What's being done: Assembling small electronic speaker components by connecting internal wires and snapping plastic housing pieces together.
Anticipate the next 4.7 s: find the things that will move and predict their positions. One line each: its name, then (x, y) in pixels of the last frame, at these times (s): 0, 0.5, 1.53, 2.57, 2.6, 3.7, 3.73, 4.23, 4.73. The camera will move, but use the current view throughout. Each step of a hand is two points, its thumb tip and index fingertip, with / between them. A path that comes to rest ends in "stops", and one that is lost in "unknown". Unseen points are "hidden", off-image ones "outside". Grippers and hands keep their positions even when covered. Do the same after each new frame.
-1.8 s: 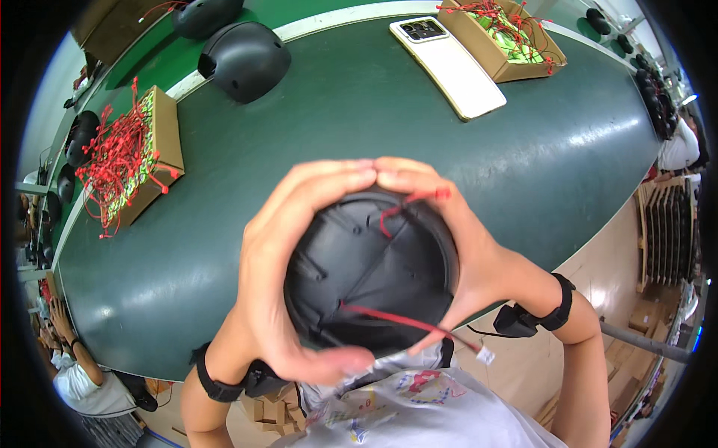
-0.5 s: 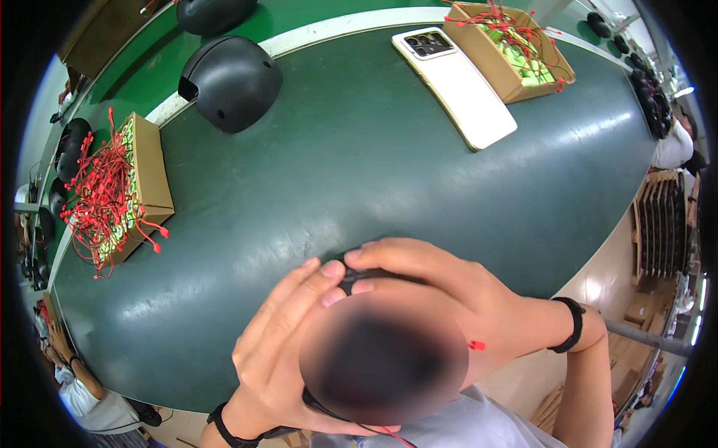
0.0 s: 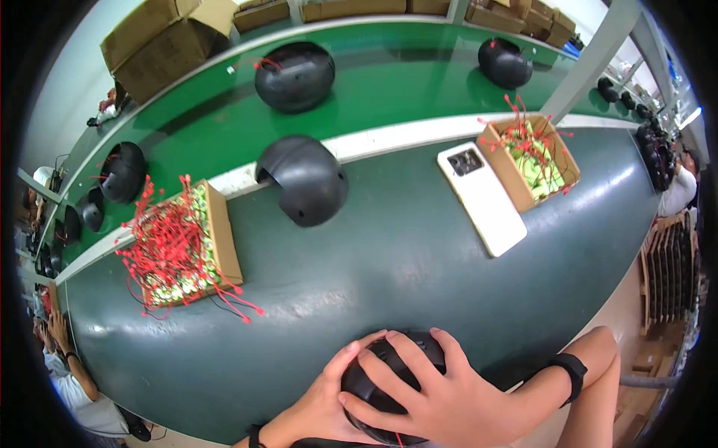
round black speaker housing with wires: (395, 386) (435, 65) (424, 39) stops
bunch of green batteries with red wires: hidden hidden hidden hidden hidden (184, 217) (183, 219) (178, 226) (182, 186)
left hand: (393, 441)/(351, 341) (377, 411)/(361, 349) (364, 363)/(357, 368) (150, 224)/(151, 209) (153, 223)/(155, 212) (154, 229)/(149, 215) (155, 229)/(149, 214) (152, 262)/(150, 249) (159, 241)/(160, 223)
right hand: (392, 413)/(363, 385) (416, 78)/(430, 33) outside (199, 208)/(193, 204) (199, 212)/(194, 207) (191, 225)/(183, 219) (192, 228)/(183, 221) (188, 244)/(178, 216) (168, 191)/(173, 201)

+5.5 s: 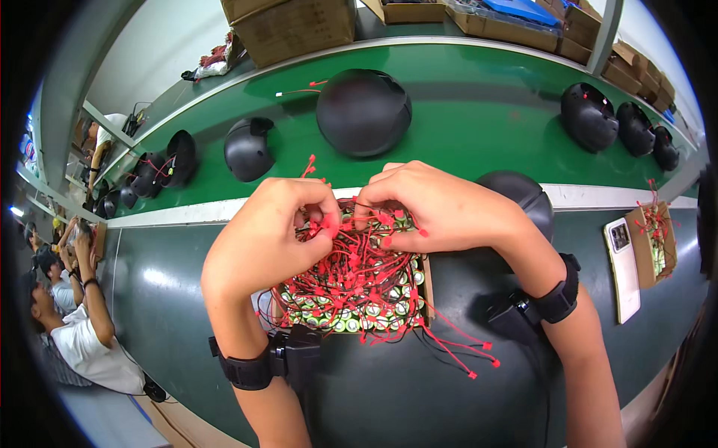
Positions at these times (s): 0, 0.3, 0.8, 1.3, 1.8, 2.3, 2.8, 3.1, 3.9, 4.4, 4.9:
bunch of green batteries with red wires: (387, 222) (385, 210) (390, 211) (378, 211) (387, 192) (385, 190) (382, 193) (386, 210) (371, 212) (364, 207) (363, 210)
left hand: (322, 239)/(326, 224) (319, 239)/(314, 223) (311, 260)/(300, 241) (317, 239)/(304, 226) (325, 244)/(341, 222) (331, 234)/(332, 222) (311, 241)/(315, 233) (312, 238)/(312, 225) (316, 242)/(314, 234) (312, 224)/(318, 204) (320, 232)/(321, 191)
right hand: (384, 245)/(375, 224) (372, 229)/(376, 215) (370, 244)/(384, 217) (356, 231)/(376, 213) (353, 188)/(379, 202) (349, 187)/(372, 207) (346, 193)/(373, 208) (355, 234)/(356, 232) (348, 238)/(347, 218) (338, 226)/(343, 219) (337, 224)/(337, 216)

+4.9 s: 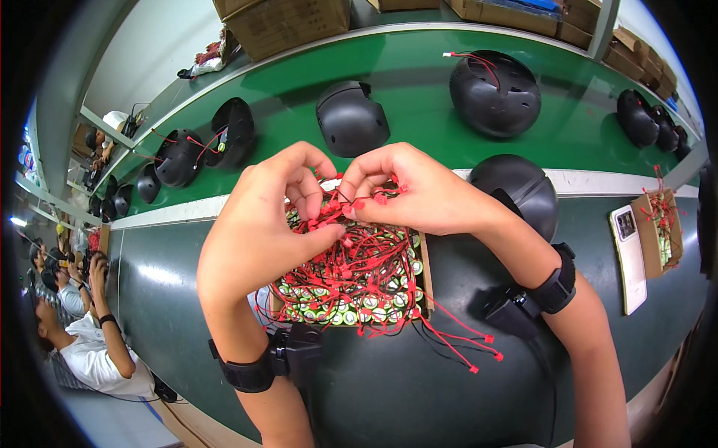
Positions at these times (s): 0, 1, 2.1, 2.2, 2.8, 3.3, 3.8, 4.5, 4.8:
bunch of green batteries with red wires: (372, 199) (374, 204) (378, 195) (379, 195) (369, 195) (365, 191) (358, 206) (357, 220) (355, 216)
left hand: (330, 223)/(329, 182) (320, 219)/(316, 193) (328, 240)/(332, 173) (321, 252)/(336, 177) (307, 244)/(311, 223) (303, 253)/(316, 229) (305, 239)/(313, 224) (315, 239)/(297, 230) (320, 227)/(313, 213)
right hand: (347, 214)/(346, 206) (346, 224)/(373, 214) (352, 222)/(383, 203) (351, 219)/(388, 198) (360, 198)/(369, 192) (345, 188)/(357, 193) (340, 220)/(330, 204) (361, 225)/(354, 209) (355, 217)/(359, 207)

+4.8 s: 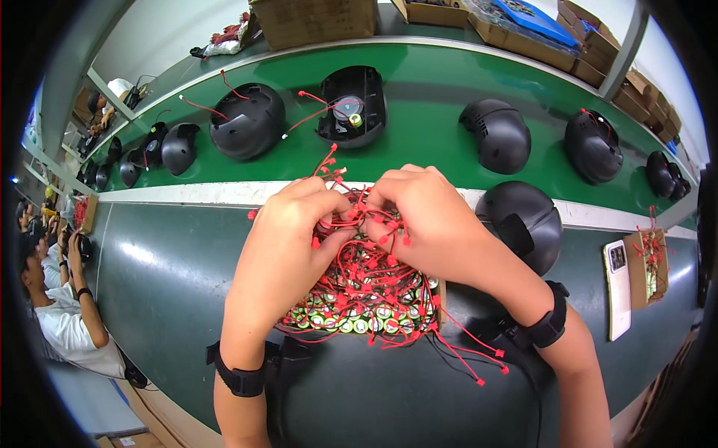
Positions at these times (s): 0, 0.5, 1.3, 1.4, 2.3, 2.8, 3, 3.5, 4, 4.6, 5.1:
bunch of green batteries with red wires: (379, 224) (399, 206) (395, 192) (391, 191) (374, 217) (365, 228) (364, 232) (376, 212) stops
left hand: (342, 231)/(339, 215) (337, 236)/(337, 223) (324, 210)/(310, 209) (319, 207)/(302, 208) (302, 234)/(303, 214) (310, 229)/(300, 210) (316, 230)/(307, 209) (295, 226)/(308, 219) (296, 215)/(300, 211) (300, 228)/(296, 227) (288, 230)/(276, 224)
right hand: (378, 225)/(386, 215) (393, 220)/(383, 214) (377, 199)/(378, 202) (359, 203)/(361, 215) (349, 226)/(373, 227) (349, 244)/(353, 241) (364, 247)/(359, 238) (364, 230)/(367, 222) (367, 230)/(361, 220) (366, 228)/(368, 208) (361, 218)/(359, 201)

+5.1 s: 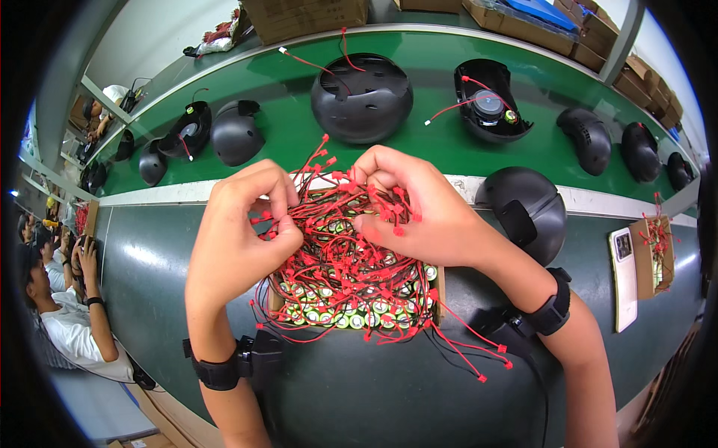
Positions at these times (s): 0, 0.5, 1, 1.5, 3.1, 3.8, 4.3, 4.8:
bunch of green batteries with red wires: (379, 206) (384, 195) (373, 228) (384, 217) (658, 254) stops
black half shell with speaker and battery: (490, 101) (490, 101) (490, 101) (490, 101) (490, 101) (568, 116) (578, 366) outside
left hand: (288, 224)/(274, 218) (313, 256)/(333, 234) (310, 274)/(321, 247) (315, 278)/(315, 255) (372, 239)/(365, 205) (305, 207)/(285, 166) outside/(517, 413) outside/(529, 411)
right hand: (364, 209)/(361, 191) (367, 189)/(363, 181) (395, 243)/(357, 206) (393, 242)/(366, 206) (481, 172)/(475, 115) (565, 155)/(565, 152) (559, 388)/(577, 370) (566, 430)/(541, 440)

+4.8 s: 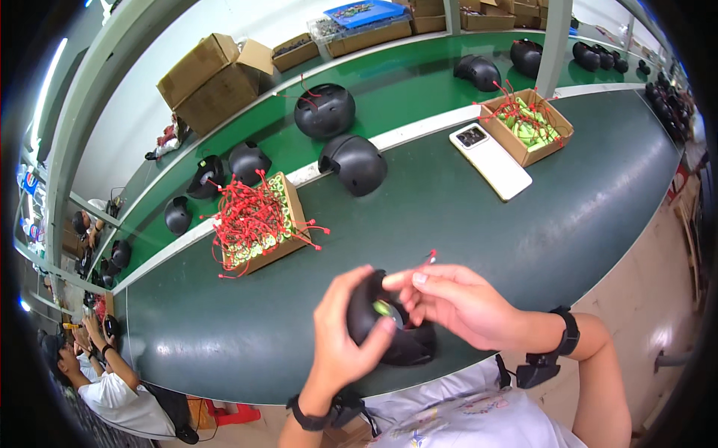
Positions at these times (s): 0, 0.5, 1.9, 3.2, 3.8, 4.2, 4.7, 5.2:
black half shell with speaker and battery: (388, 319) (412, 304) (397, 305) (395, 311) (398, 309) (395, 316) (401, 318) (405, 314)
left hand: (392, 319)/(372, 270) (396, 272)/(393, 241) (419, 291)/(426, 275) (432, 287)/(438, 285) (430, 280)/(436, 275) (423, 295)/(431, 294) (426, 294)/(434, 287) (429, 294)/(432, 288)
right hand: (415, 277)/(395, 291) (433, 287)/(434, 263) (461, 259)/(465, 251) (444, 267)/(414, 247) (447, 272)/(420, 246) (435, 281)/(406, 260) (444, 276)/(412, 255) (469, 172)/(455, 154)

